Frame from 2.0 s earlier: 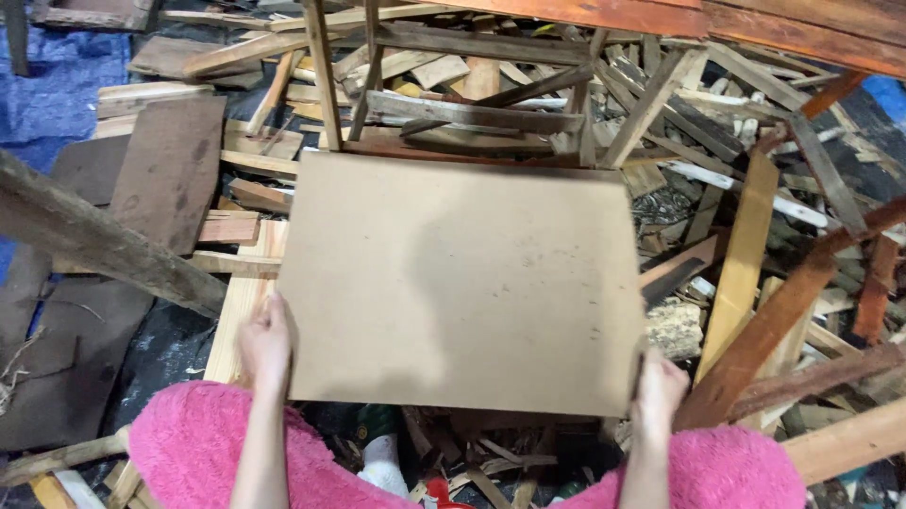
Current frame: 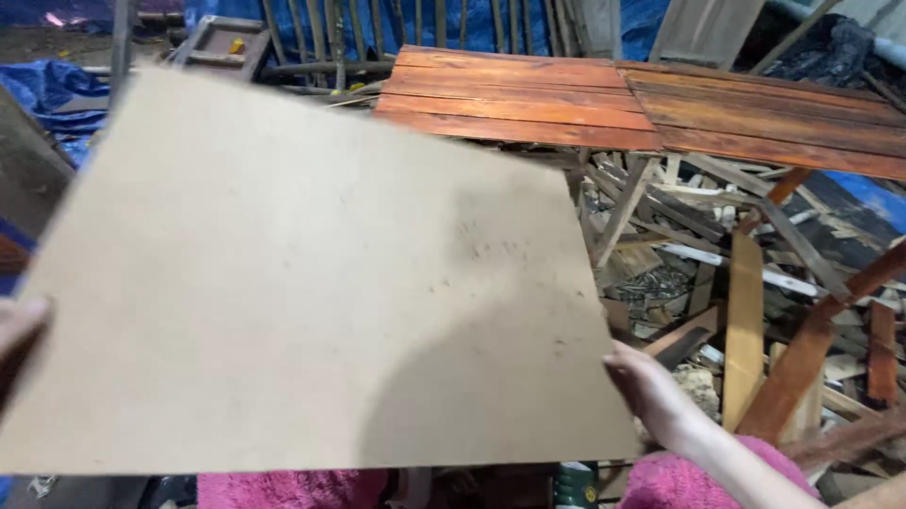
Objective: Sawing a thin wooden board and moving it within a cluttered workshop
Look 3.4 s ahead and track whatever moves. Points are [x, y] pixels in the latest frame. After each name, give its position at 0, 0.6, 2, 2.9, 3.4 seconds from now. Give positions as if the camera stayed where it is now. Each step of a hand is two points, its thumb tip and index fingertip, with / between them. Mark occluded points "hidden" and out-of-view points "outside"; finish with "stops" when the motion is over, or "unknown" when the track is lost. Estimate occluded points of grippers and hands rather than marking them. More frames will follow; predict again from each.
thin tan wooden board: [326, 283] [463, 337] [491, 337] [479, 353] [571, 395]
left hand: [32, 302]/[58, 327] [299, 366]/[282, 368] [334, 373]/[318, 373] [295, 370]/[297, 367] [381, 340]/[381, 344]
right hand: [607, 361]/[580, 338] [641, 349]/[651, 368] [654, 335]/[685, 360] [662, 391]/[667, 402] outside

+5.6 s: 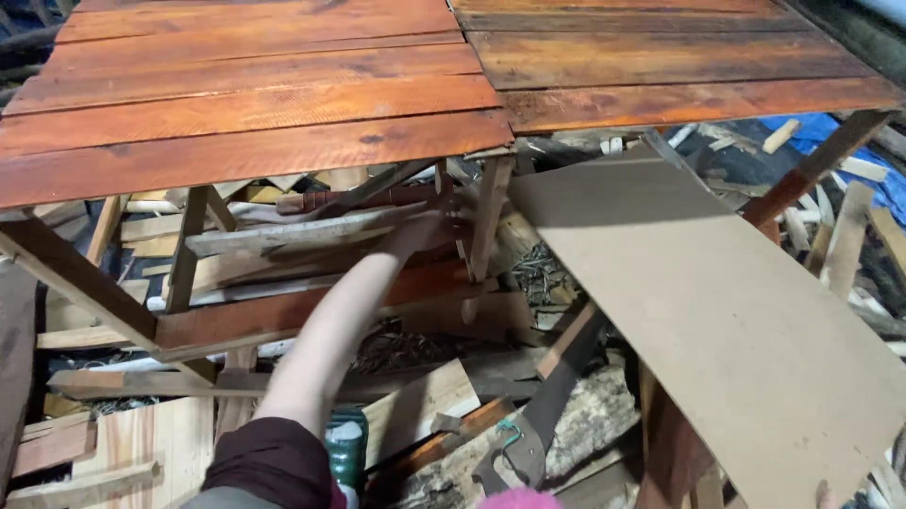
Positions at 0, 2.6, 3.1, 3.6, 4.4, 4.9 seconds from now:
thin tan wooden board: [715, 311] hidden outside outside [465, 498] outside
left hand: [450, 186]/[471, 207] [468, 390]/[472, 416] [477, 492]/[467, 462] outside outside outside

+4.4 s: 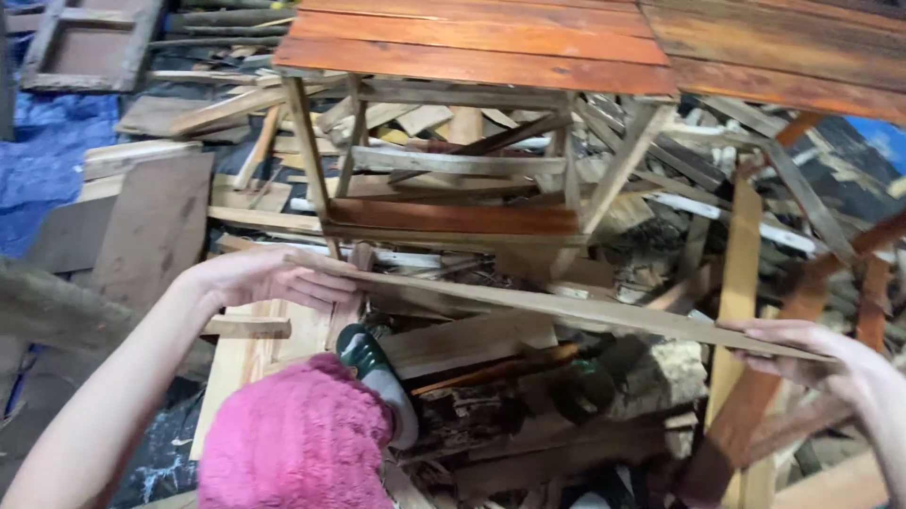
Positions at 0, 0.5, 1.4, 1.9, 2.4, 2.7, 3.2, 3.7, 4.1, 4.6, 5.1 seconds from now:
thin tan wooden board: [545, 305] [435, 335] [282, 294] [107, 175] [182, 201] [192, 187] [205, 170] [210, 169] [207, 165] [208, 157] [211, 165]
left hand: [290, 259]/[350, 277] [234, 304]/[244, 319] [237, 293]/[222, 263] [8, 159]/outside [130, 249]/[142, 242] [174, 248]/[183, 244] [199, 229]/[207, 224] [205, 224]/[214, 220] [204, 224]/[211, 218] [206, 218]/[213, 212] [205, 226]/[209, 220]
right hand: [756, 335]/[728, 330] [627, 347]/[617, 355] [400, 386]/[388, 399] [450, 342]/[444, 348] [441, 377]/[463, 345] stops

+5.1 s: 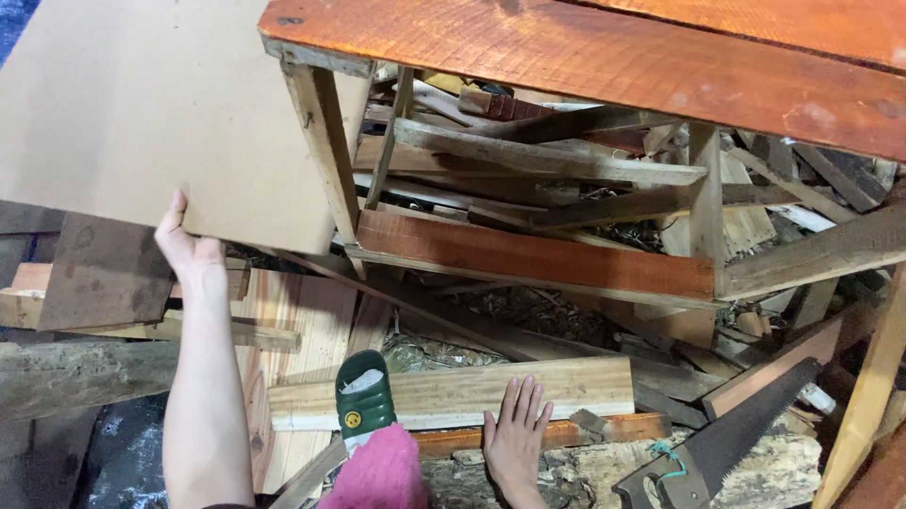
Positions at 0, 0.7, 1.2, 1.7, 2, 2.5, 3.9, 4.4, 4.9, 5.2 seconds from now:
thin tan wooden board: [173, 102] [172, 63] [167, 12] [190, 10] [191, 16] [209, 26] [263, 78] [266, 87] [298, 100] [286, 72]
left hand: [175, 198]/[181, 185] [153, 164]/[164, 147] [158, 108]/[171, 99] [177, 104]/[208, 87] [160, 96]/[189, 70] [203, 108]/[229, 104] [163, 90]/[202, 90] [200, 126]/[237, 125] [283, 163]/[308, 185] [282, 152]/[286, 160]
right hand: [486, 414]/[518, 380] [485, 419]/[515, 385] [484, 415]/[515, 384] [484, 418]/[514, 386] [484, 418]/[515, 386] [484, 273]/[479, 249] [407, 104]/[395, 105] [417, 95]/[415, 118] [420, 116]/[426, 112] [437, 110]/[437, 115]

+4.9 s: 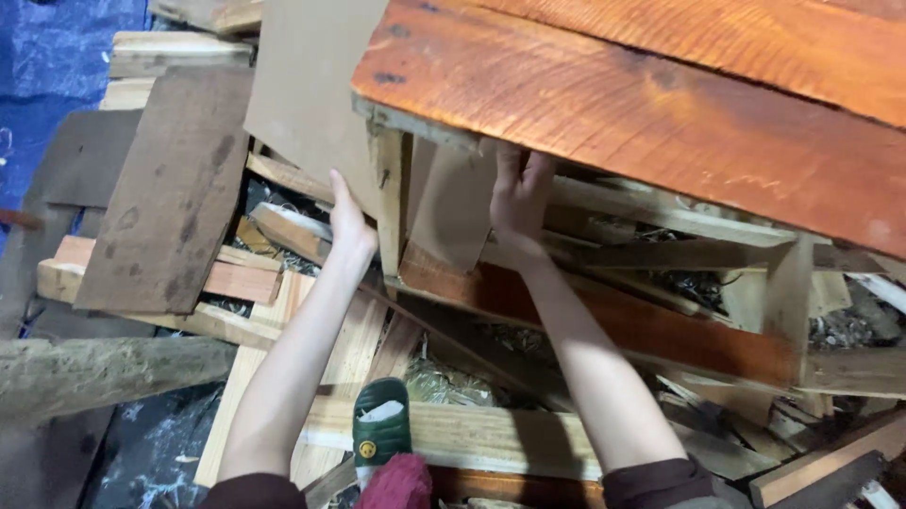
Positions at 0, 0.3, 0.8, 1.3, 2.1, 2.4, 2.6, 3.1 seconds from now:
thin tan wooden board: [361, 99] [353, 66] [379, 90] [376, 93] [379, 73] [359, 78] [368, 80] [389, 83]
left hand: [333, 163]/[353, 185] [333, 151]/[334, 157] [359, 168]/[364, 169] [352, 164]/[360, 166] [333, 137]/[321, 143] [330, 146]/[312, 153] [342, 142]/[316, 148] [344, 149]/[340, 154]
right hand: [505, 139]/[508, 132] [525, 134]/[520, 137] [543, 119]/[539, 122] [567, 141]/[562, 141] [640, 15]/outside [602, 15]/outside [596, 28]/[629, 6] [645, 58]/[667, 50]

